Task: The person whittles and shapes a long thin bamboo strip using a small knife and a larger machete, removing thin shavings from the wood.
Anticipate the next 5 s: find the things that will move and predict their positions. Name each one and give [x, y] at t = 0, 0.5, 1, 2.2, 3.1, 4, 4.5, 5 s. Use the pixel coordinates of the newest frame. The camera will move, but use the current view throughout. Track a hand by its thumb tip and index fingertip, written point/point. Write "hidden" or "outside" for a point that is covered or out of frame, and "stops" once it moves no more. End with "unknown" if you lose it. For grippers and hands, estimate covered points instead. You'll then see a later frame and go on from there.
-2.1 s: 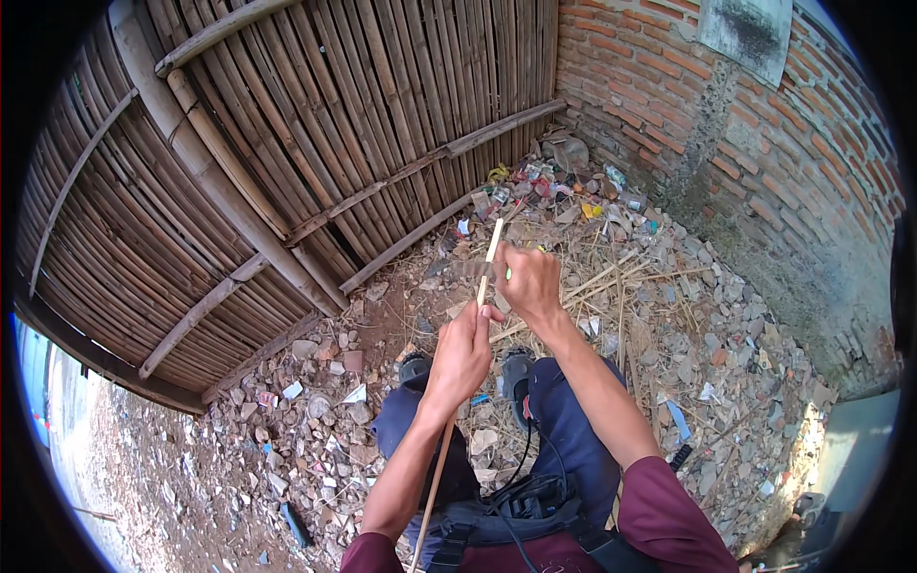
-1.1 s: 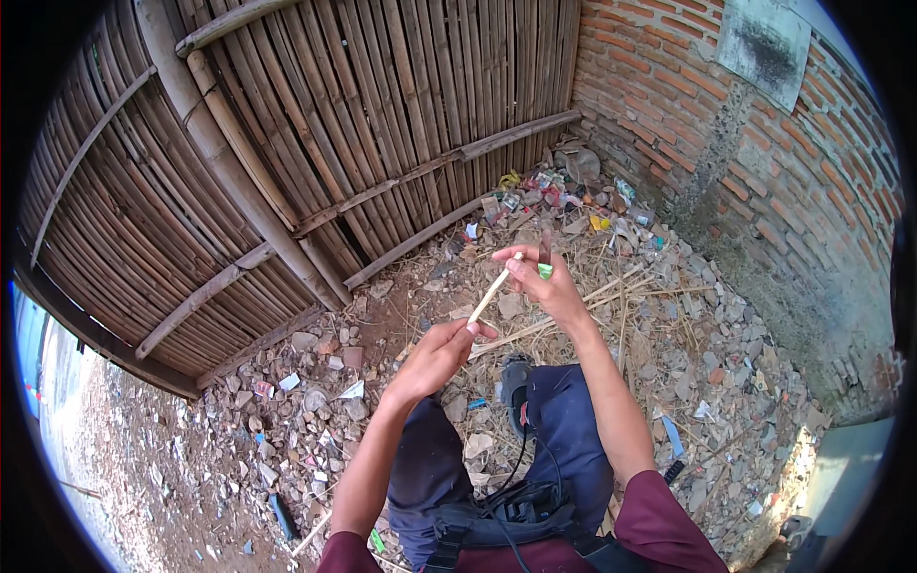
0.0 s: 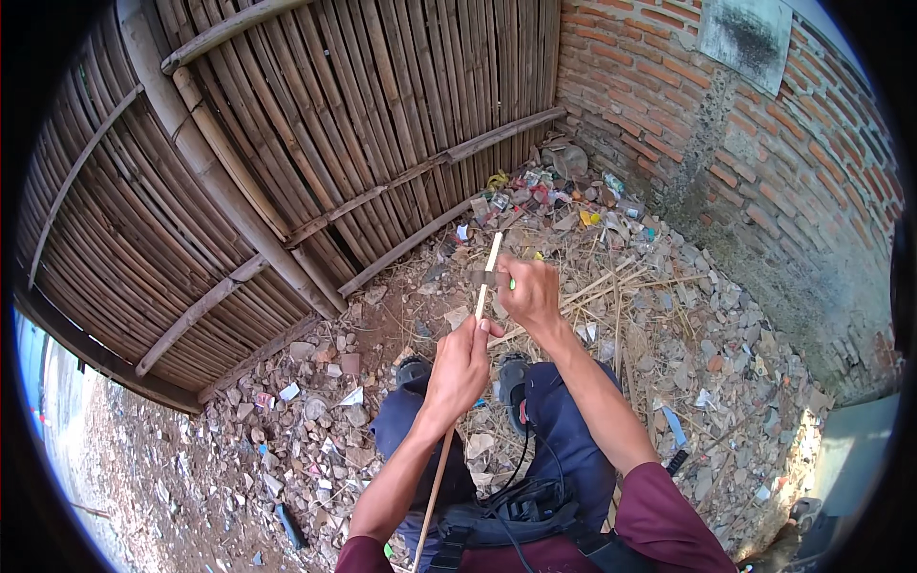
long thin bamboo strip: [450, 427] [446, 450] [411, 425] [468, 304] [477, 347] [445, 330] [488, 300] [470, 277]
small green-handled knife: [500, 281] [552, 225] [529, 251] [483, 283] [572, 223] [587, 278] [592, 285] [560, 350]
left hand: [483, 320]/[493, 333] [492, 354]/[503, 368] [456, 341]/[473, 357] [466, 321]/[464, 322] [474, 360]/[477, 354] [490, 310]/[481, 287] [483, 303]/[496, 317] [501, 310]/[510, 313]
right hand: [500, 267]/[502, 271] [544, 230]/[542, 233] [498, 260]/[481, 265] [495, 282]/[494, 280] [567, 223]/[563, 218] [561, 267]/[557, 285] [563, 286]/[564, 299] [529, 342]/[542, 344]

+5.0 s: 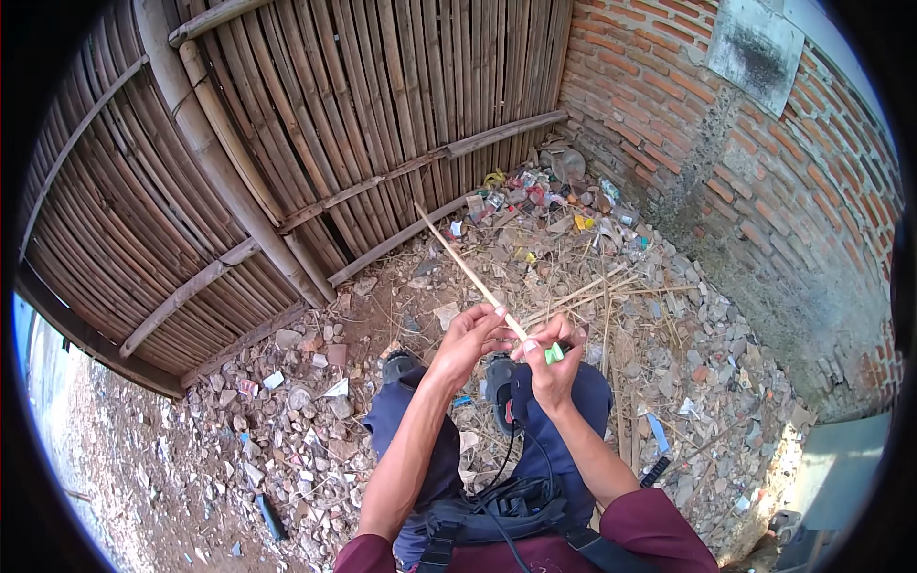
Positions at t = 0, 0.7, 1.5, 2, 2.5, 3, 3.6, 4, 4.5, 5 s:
long thin bamboo strip: [470, 274] [502, 198] [544, 168] [533, 144] [514, 152] [532, 157] [545, 150] [549, 152] [553, 146] [581, 163]
small green-handled knife: [557, 351] [574, 317] [488, 290] [498, 287] [484, 297] [483, 296] [494, 280] [504, 293] [509, 278] [548, 249]
left hand: [499, 308]/[506, 312] [503, 326]/[509, 309] [473, 306]/[470, 299] [473, 304]/[475, 303] [469, 303]/[482, 308] [471, 302]/[474, 313] [475, 298]/[472, 314] [479, 307]/[476, 308] [491, 315]/[491, 307] [498, 344]/[495, 337]
right hand: [527, 342]/[539, 345] [547, 310]/[545, 300] [493, 305]/[500, 284] [504, 300]/[506, 281] [497, 312]/[494, 294] [502, 314]/[493, 299] [511, 300]/[505, 287] [515, 300]/[501, 287] [517, 276]/[513, 269] [550, 242]/[545, 240]

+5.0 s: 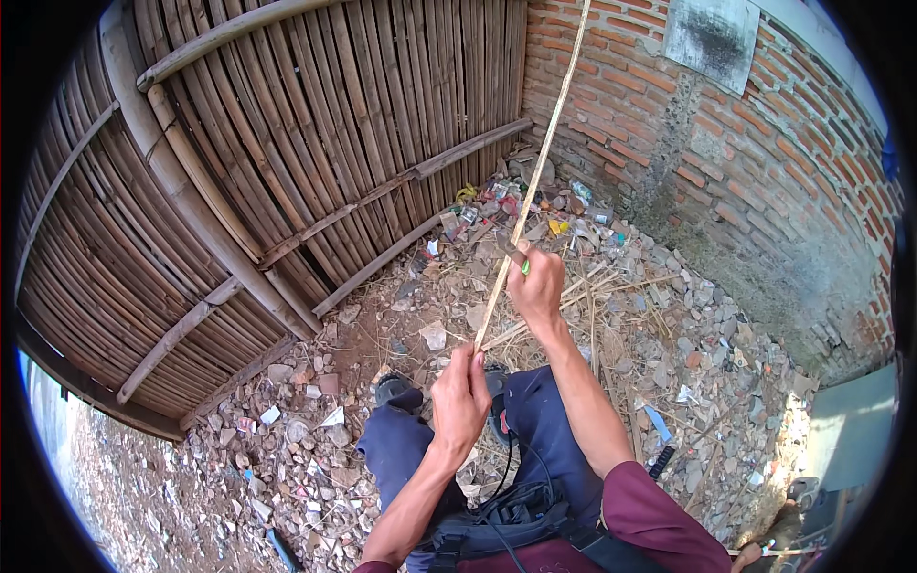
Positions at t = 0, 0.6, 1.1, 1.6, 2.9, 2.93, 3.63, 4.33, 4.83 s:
long thin bamboo strip: [539, 169] [522, 176] [502, 164] [522, 173] [505, 167] [506, 168] [519, 179] [528, 221] [517, 261]
small green-handled knife: [517, 258] [511, 277] [478, 311] [502, 287] [478, 320] [478, 320] [496, 297] [530, 239] [538, 230]
left hand: [477, 357]/[474, 350] [473, 364]/[477, 366] [470, 346]/[474, 347] [477, 364]/[478, 366] [472, 358]/[477, 364] [471, 357]/[474, 362] [473, 377]/[472, 374] [464, 438]/[462, 440] [439, 479]/[440, 478]
right hand: [518, 251]/[513, 250] [514, 268]/[505, 262] [480, 302]/[485, 302] [503, 280]/[503, 285] [478, 311]/[481, 312] [478, 311]/[481, 311] [497, 288]/[498, 290] [526, 239]/[519, 227] [534, 226]/[534, 214]

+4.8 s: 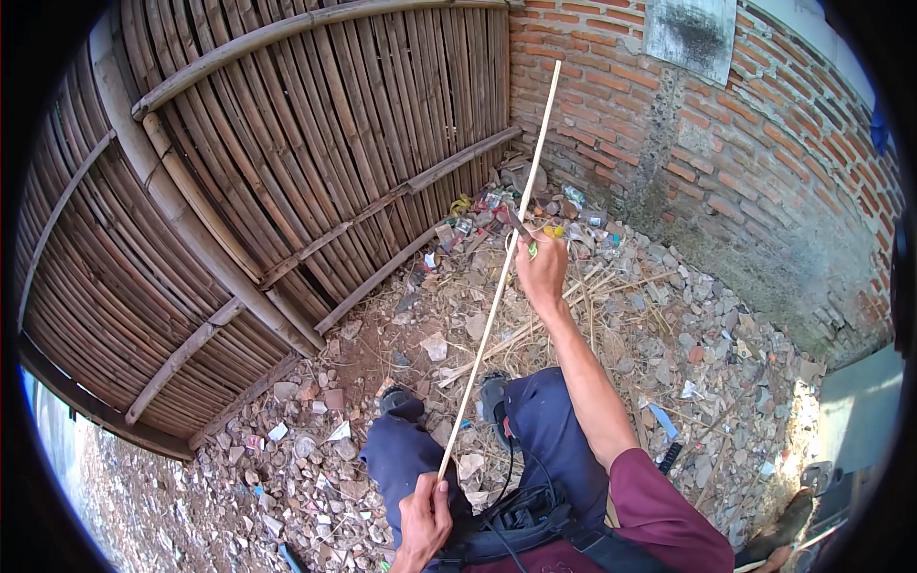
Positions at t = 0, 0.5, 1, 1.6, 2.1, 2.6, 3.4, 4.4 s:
long thin bamboo strip: [506, 269] [485, 287] [481, 231] [496, 223] [507, 213] [510, 199] [538, 250] [510, 221]
small green-handled knife: [526, 238] [549, 257] [484, 351] [483, 361] [492, 345] [496, 333] [567, 216] [491, 353]
left hand: [441, 484]/[441, 483] [427, 485]/[430, 484] [455, 421]/[466, 418] [468, 413]/[472, 408] [467, 419]/[465, 415] [462, 426]/[460, 421] [460, 455]/[458, 452] [467, 427]/[471, 429]
right hand: [522, 234]/[522, 223] [551, 257]/[554, 269] [493, 344]/[488, 342] [485, 350]/[489, 342] [495, 323]/[499, 324] [500, 312]/[505, 312] [560, 215]/[552, 221] [489, 333]/[490, 331]

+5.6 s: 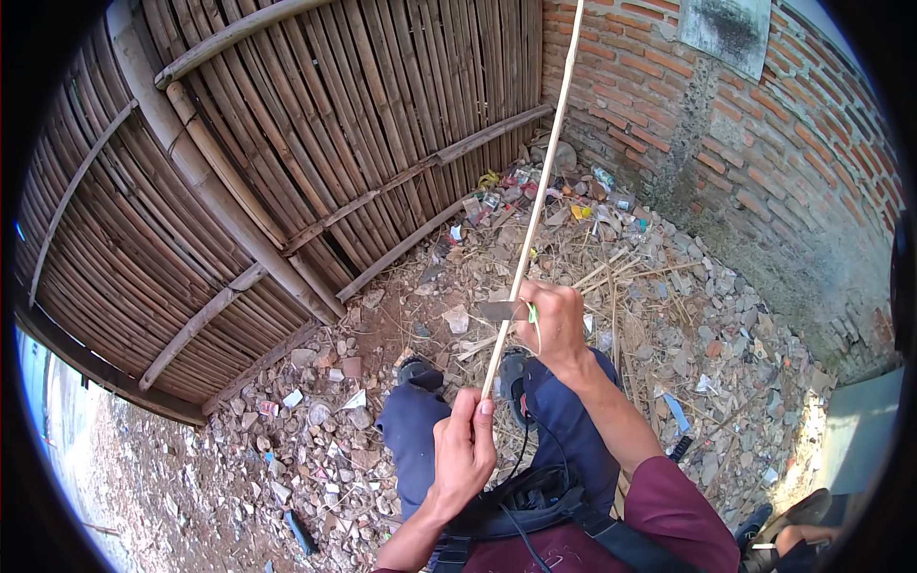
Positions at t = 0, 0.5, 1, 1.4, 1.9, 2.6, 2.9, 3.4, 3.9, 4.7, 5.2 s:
long thin bamboo strip: [540, 195] [548, 198] [567, 208] [558, 250] [435, 231] [413, 189] [420, 194] [418, 195] [427, 196] [421, 206] [449, 196]
small green-handled knife: [516, 311] [511, 321] [564, 243] [598, 167] [607, 288] [506, 213] [482, 248] [449, 289] [459, 298] [484, 275] [487, 258]
left hand: [486, 403]/[488, 406] [481, 401]/[480, 400] [484, 423]/[485, 422] [468, 455]/[468, 454] [430, 432]/[443, 441] [422, 342]/[438, 355] [425, 316]/[441, 328] [427, 322]/[454, 334] [440, 329]/[465, 338] [458, 332]/[471, 323] [473, 332]/[487, 331]
right hand: [520, 302]/[517, 296] [517, 312]/[518, 301] [559, 242]/[551, 231] [591, 172]/[586, 172] [589, 297]/[600, 286] [486, 216]/[501, 212] [465, 244]/[476, 237] [456, 295]/[461, 279] [470, 302]/[463, 282] [468, 284]/[459, 283] [456, 282]/[455, 276]

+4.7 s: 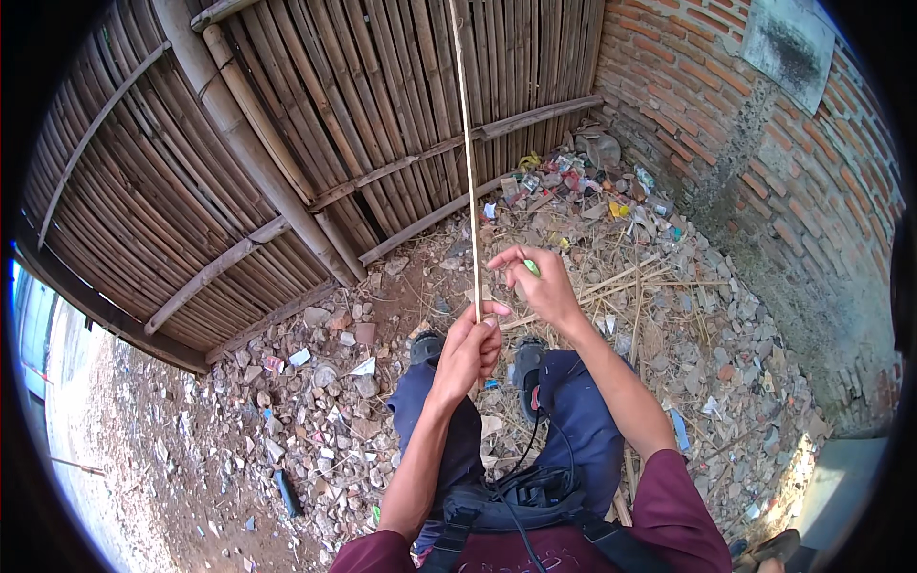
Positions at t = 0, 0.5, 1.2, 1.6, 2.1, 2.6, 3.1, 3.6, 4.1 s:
long thin bamboo strip: [471, 179] [504, 173] [501, 163] [512, 157] [531, 153] [549, 152] [582, 173] [595, 236] [533, 191]
small green-handled knife: [527, 262] [534, 245] [504, 278] [503, 294] [510, 293] [539, 243] [570, 224] [626, 194] [630, 234]
left hand: [493, 320]/[507, 312] [508, 322]/[522, 322] [517, 316]/[503, 319] [514, 303]/[506, 318] [509, 305]/[507, 317] [521, 330]/[516, 342] [511, 379]/[498, 385] [479, 448]/[468, 453] [460, 404]/[465, 434]
right hand: [510, 269]/[499, 267] [498, 265]/[496, 259] [511, 284]/[503, 276] [493, 300]/[507, 287] [501, 286]/[513, 285] [541, 239]/[534, 242] [566, 218]/[556, 226] [621, 196]/[609, 202] [629, 239]/[632, 240]

